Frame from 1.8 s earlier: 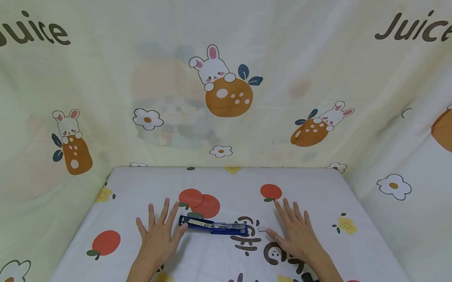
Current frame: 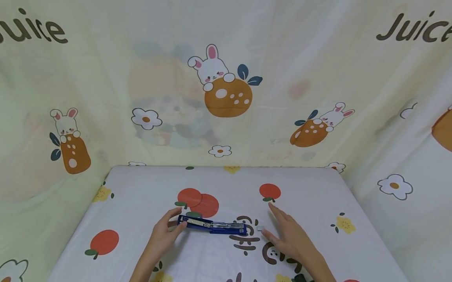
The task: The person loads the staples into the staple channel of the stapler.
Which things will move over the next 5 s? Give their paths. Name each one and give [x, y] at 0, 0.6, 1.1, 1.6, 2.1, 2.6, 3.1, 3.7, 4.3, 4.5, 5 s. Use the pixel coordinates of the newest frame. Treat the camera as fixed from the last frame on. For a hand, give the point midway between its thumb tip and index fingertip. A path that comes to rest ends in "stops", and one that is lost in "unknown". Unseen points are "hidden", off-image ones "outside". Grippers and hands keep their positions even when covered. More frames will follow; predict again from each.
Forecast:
right hand: [272, 214] [268, 216] [267, 220] [267, 224] [267, 225] [268, 227] [268, 228] [268, 226] [268, 225] [267, 225] [267, 222]

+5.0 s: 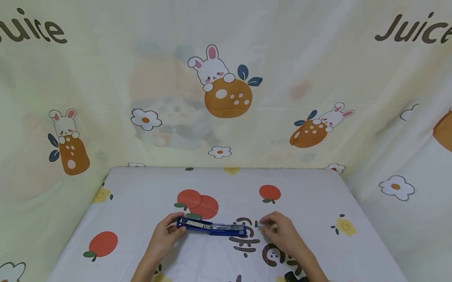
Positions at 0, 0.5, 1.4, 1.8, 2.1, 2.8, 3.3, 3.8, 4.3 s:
strip of staples: [261, 226] [258, 224] [254, 223] [252, 224] [251, 225] [248, 227] [245, 227] [243, 226] [241, 226]
right hand: [267, 223] [265, 222] [260, 222] [258, 223] [257, 224] [253, 225] [251, 225] [249, 225] [247, 225]

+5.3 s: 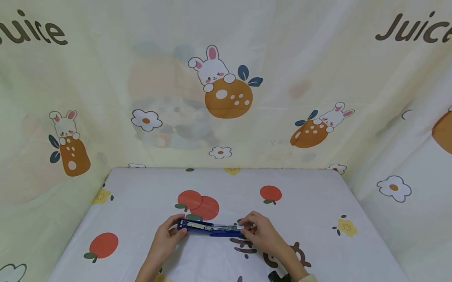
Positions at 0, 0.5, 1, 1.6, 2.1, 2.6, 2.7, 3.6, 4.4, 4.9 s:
left hand: [194, 218] [195, 218] [195, 218] [195, 218] [195, 219] [194, 219] [194, 219] [197, 217] [203, 214] [209, 216]

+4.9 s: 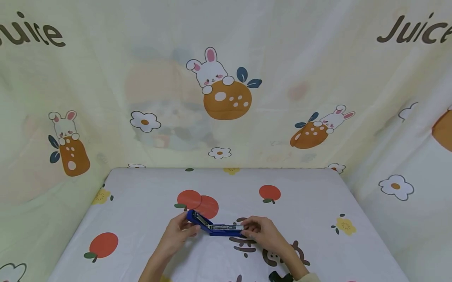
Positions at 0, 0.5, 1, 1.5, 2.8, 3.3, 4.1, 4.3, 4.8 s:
blue stapler: [214, 227] [216, 227] [219, 227] [222, 227] [226, 226] stops
left hand: [208, 217] [212, 217] [217, 217] [221, 216] [229, 217] [231, 218] [235, 220] stops

